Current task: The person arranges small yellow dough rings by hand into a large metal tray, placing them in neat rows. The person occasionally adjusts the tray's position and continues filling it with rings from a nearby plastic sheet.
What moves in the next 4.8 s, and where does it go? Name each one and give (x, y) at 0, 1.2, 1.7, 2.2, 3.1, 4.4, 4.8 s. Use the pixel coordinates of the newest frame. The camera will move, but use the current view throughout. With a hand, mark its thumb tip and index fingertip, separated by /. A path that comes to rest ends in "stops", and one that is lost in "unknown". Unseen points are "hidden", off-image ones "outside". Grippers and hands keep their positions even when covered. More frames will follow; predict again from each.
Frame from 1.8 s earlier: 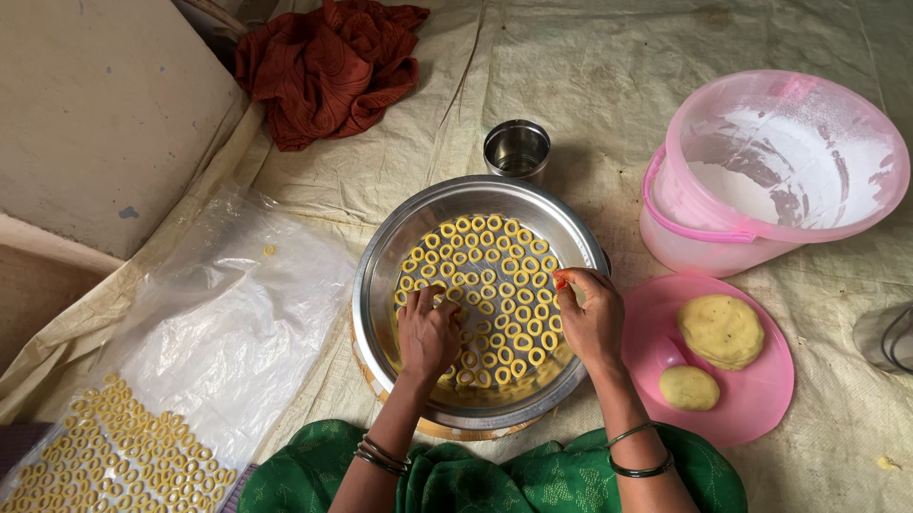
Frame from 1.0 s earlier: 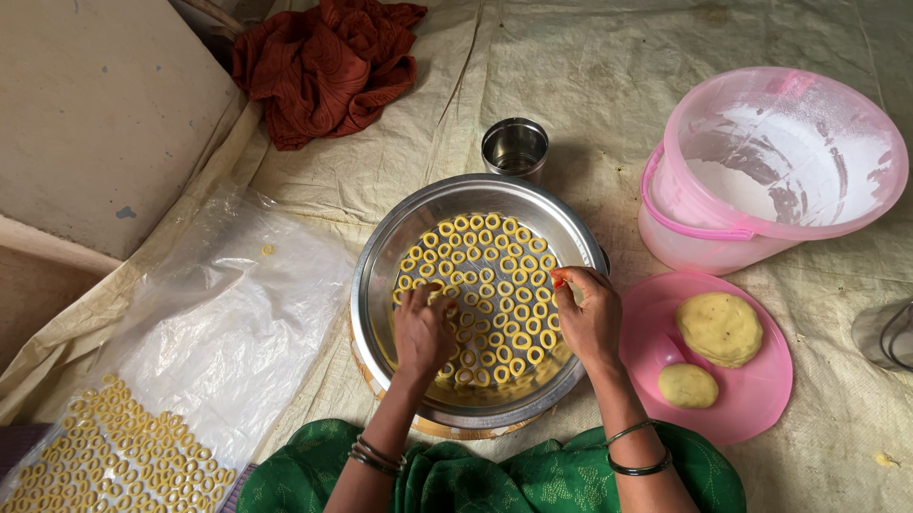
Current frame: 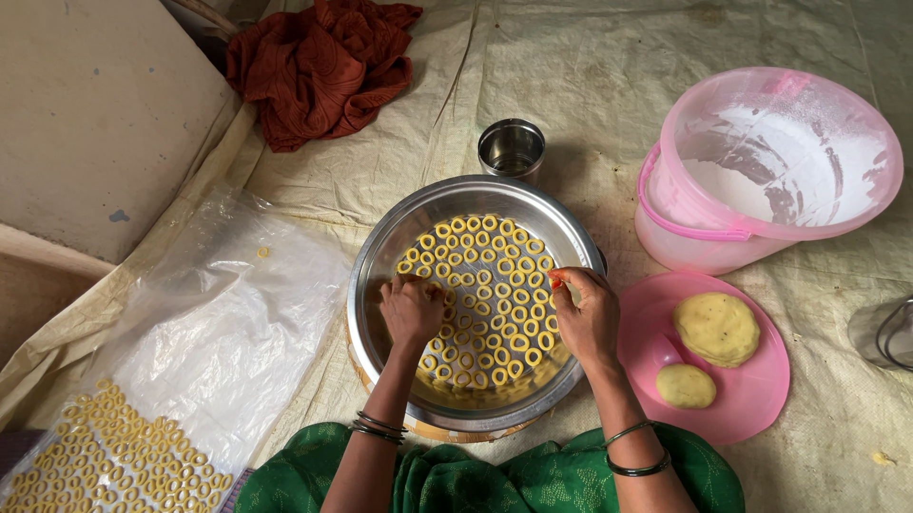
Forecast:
left hand: (440, 295)/(434, 294) (460, 289)/(462, 275) (454, 280)/(449, 279) (433, 282)/(432, 270) (398, 325)/(382, 297) (415, 371)/(368, 358) (412, 376)/(370, 357)
right hand: (558, 286)/(554, 273) (561, 285)/(556, 272) (560, 283)/(556, 271) (561, 282)/(555, 271) (559, 279)/(557, 266) (548, 295)/(541, 291) (551, 298)/(546, 293)

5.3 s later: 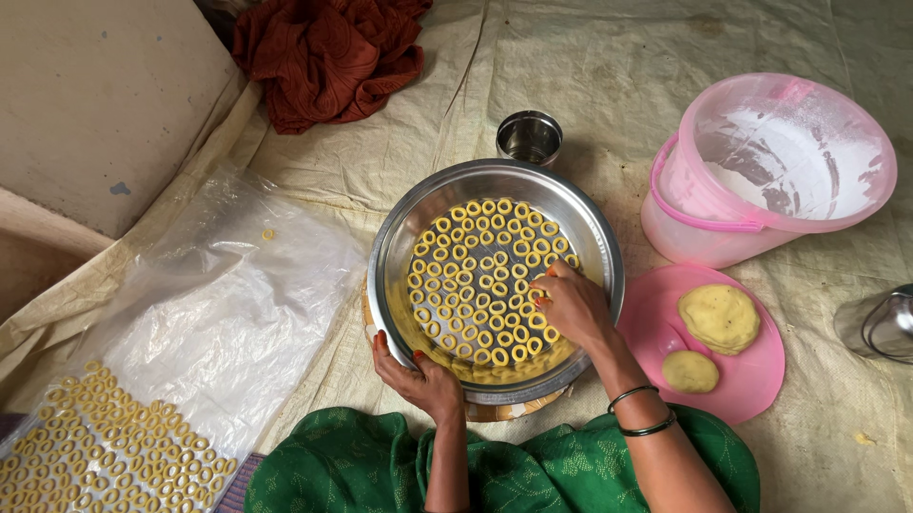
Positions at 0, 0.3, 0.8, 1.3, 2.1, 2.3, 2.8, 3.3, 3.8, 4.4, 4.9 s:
large round steel tray: (496, 281) (497, 281) (498, 279) (497, 277) (495, 267) stops
left hand: (417, 362)/(379, 333) (419, 361)/(380, 334) (420, 358)/(381, 334) (420, 357)/(381, 334) (425, 336)/(374, 330) (429, 332)/(392, 320) stops
right hand: (536, 303)/(534, 288) (539, 304)/(540, 292) (544, 300)/(542, 297) (548, 290)/(545, 286) (524, 305)/(526, 285) (526, 305)/(525, 289) (532, 290)/(529, 284) (538, 291)/(529, 282) (534, 293)/(529, 285) (517, 304)/(512, 295) (519, 308)/(519, 299)

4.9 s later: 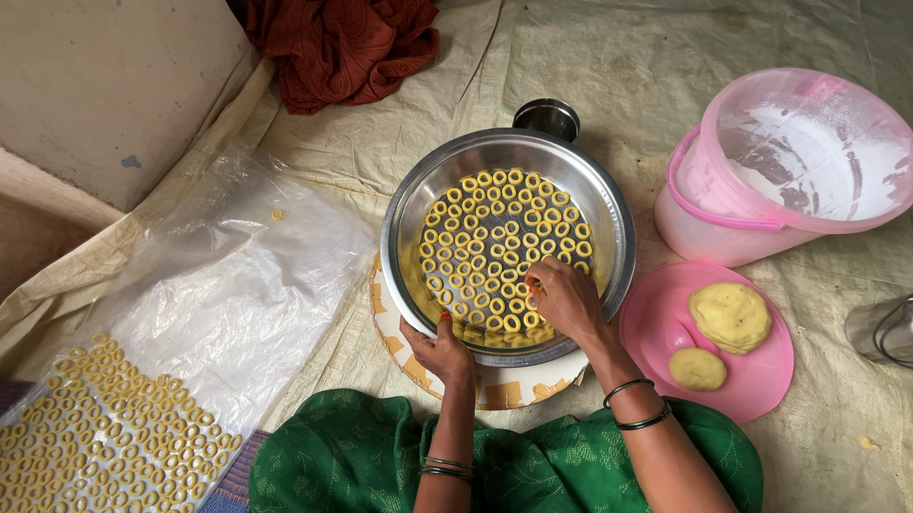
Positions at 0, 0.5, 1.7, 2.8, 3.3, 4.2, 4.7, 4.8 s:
right hand: (533, 294)/(532, 285) (529, 289)/(521, 277) (518, 295)/(511, 290) (495, 288)/(494, 281) (503, 280)/(498, 268) (504, 289)/(490, 277) (489, 286)/(481, 279) (484, 286)/(477, 280)

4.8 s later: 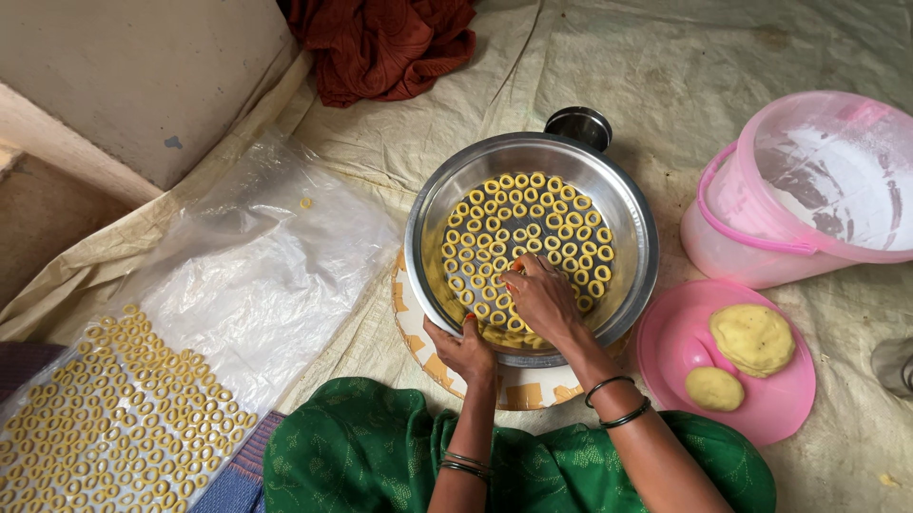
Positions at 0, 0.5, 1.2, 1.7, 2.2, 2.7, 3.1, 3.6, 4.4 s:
right hand: (509, 287)/(502, 280) (500, 282)/(502, 277) (501, 284)/(502, 271) (503, 281)/(502, 274) (503, 276)/(499, 266) (515, 259)/(511, 249) (550, 253)/(542, 238) (580, 288)/(560, 287) (566, 296)/(542, 296)

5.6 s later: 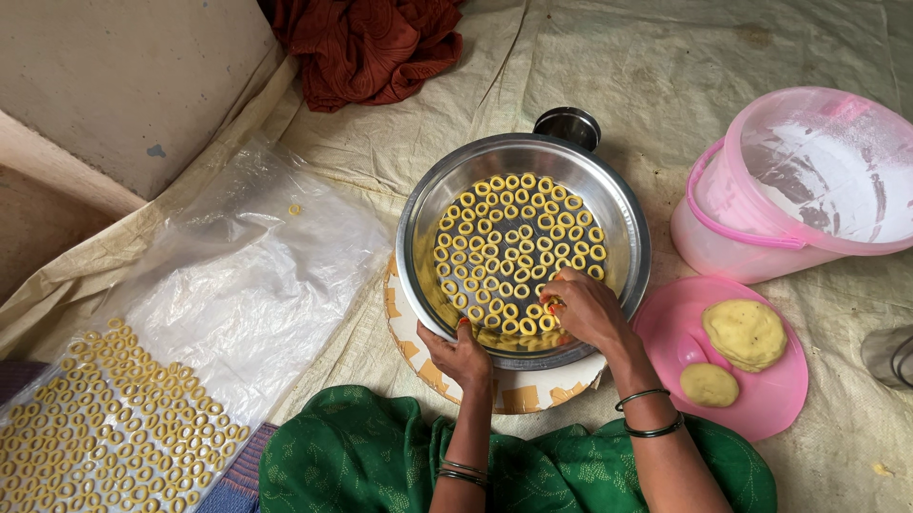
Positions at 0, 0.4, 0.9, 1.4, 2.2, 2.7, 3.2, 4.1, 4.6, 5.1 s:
right hand: (556, 308)/(547, 301) (551, 309)/(550, 300) (627, 287)/(635, 251) (855, 357)/(899, 300) (541, 315)/(535, 310) (544, 313)/(532, 313) (518, 320)/(510, 302) (517, 316)/(518, 309) (537, 300)/(533, 293) (574, 307)/(569, 301)

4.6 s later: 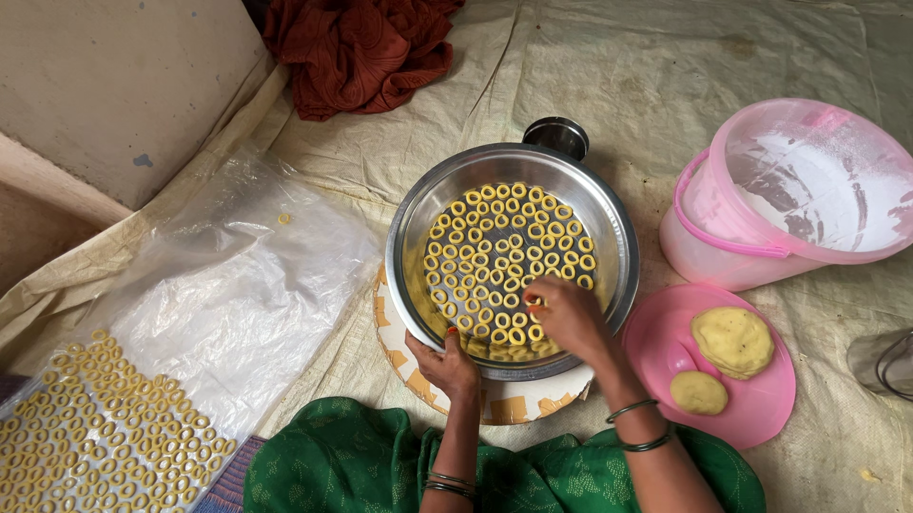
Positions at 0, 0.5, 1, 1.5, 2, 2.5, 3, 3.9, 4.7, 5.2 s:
right hand: (528, 308)/(524, 301) (565, 314)/(560, 309) (559, 330)/(556, 320) (561, 332)/(563, 325) (566, 332)/(561, 330) (558, 325)/(561, 325) (553, 327)/(534, 324) (547, 339)/(544, 336) (531, 335)/(516, 323) (528, 335)/(517, 324)

